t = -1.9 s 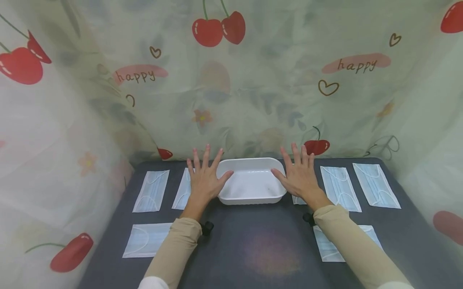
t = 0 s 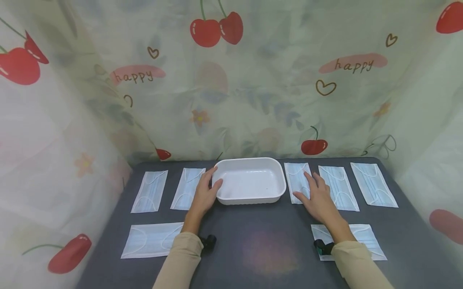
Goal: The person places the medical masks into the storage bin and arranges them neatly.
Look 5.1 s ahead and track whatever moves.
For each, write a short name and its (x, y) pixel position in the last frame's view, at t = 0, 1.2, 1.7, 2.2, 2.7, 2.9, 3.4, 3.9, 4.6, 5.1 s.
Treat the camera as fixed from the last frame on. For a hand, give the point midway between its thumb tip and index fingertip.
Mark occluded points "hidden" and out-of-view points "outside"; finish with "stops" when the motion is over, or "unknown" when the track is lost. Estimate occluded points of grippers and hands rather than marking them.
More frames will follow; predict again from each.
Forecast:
light blue medical mask: (299, 182) (301, 182) (300, 180) (304, 176) (310, 167) (311, 161) (302, 151) (283, 151) (265, 160) (252, 167)
right hand: (298, 181) (308, 189) (309, 188) (315, 181) (325, 169) (328, 163) (323, 148) (306, 141) (282, 145) (267, 150)

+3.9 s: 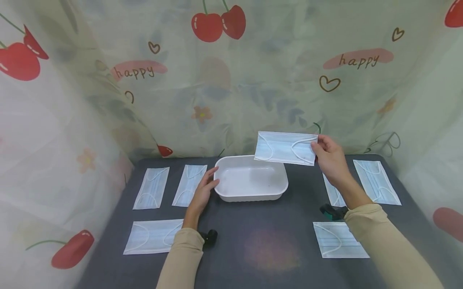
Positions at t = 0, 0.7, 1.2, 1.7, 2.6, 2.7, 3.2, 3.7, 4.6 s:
light blue medical mask: (286, 149) (267, 158) (254, 164) (244, 172) (243, 178) (243, 179) (244, 184) stops
right hand: (309, 138) (285, 143) (269, 147) (260, 154) (255, 164) (256, 164) (254, 165) (253, 171) (272, 169)

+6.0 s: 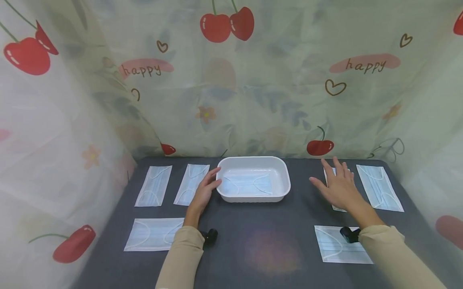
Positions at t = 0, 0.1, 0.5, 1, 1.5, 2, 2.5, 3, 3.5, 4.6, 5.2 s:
light blue medical mask: (340, 189) (340, 189) (340, 189) (340, 189) (340, 189) (340, 189) (340, 189) (343, 188) (342, 186) (343, 179) (336, 169)
right hand: (313, 167) (315, 167) (324, 172) (335, 181) (344, 189) (349, 196) (349, 197) (349, 199) (353, 195) (358, 184) (356, 171)

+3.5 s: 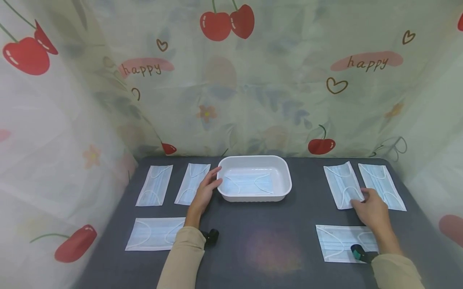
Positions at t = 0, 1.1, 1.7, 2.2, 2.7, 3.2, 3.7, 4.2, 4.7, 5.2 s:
light blue medical mask: (344, 185) (345, 178) (338, 168) (327, 160) (314, 157) (296, 159) (284, 161) (271, 162) (258, 163) (250, 167)
right hand: (355, 194) (360, 184) (358, 170) (348, 160) (336, 155) (320, 152) (306, 151) (292, 150) (277, 151) (269, 153)

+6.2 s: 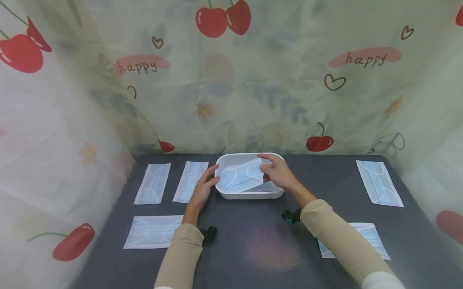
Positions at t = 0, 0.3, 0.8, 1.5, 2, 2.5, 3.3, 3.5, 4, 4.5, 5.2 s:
right hand: (258, 161) (258, 163) (260, 165) (258, 170) (269, 171) (294, 173) (324, 181) (331, 184) (344, 198) (351, 210) (356, 224)

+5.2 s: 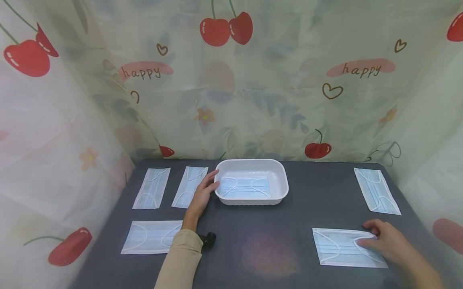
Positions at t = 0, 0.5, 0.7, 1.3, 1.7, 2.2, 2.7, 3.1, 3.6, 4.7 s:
light blue medical mask: (348, 247) (348, 247) (344, 242) (336, 234) (332, 224) (328, 206) (321, 193) (305, 181) (289, 176) (249, 174)
right hand: (355, 230) (357, 231) (354, 227) (350, 215) (348, 208) (347, 193) (339, 181) (327, 171) (309, 163) (269, 162)

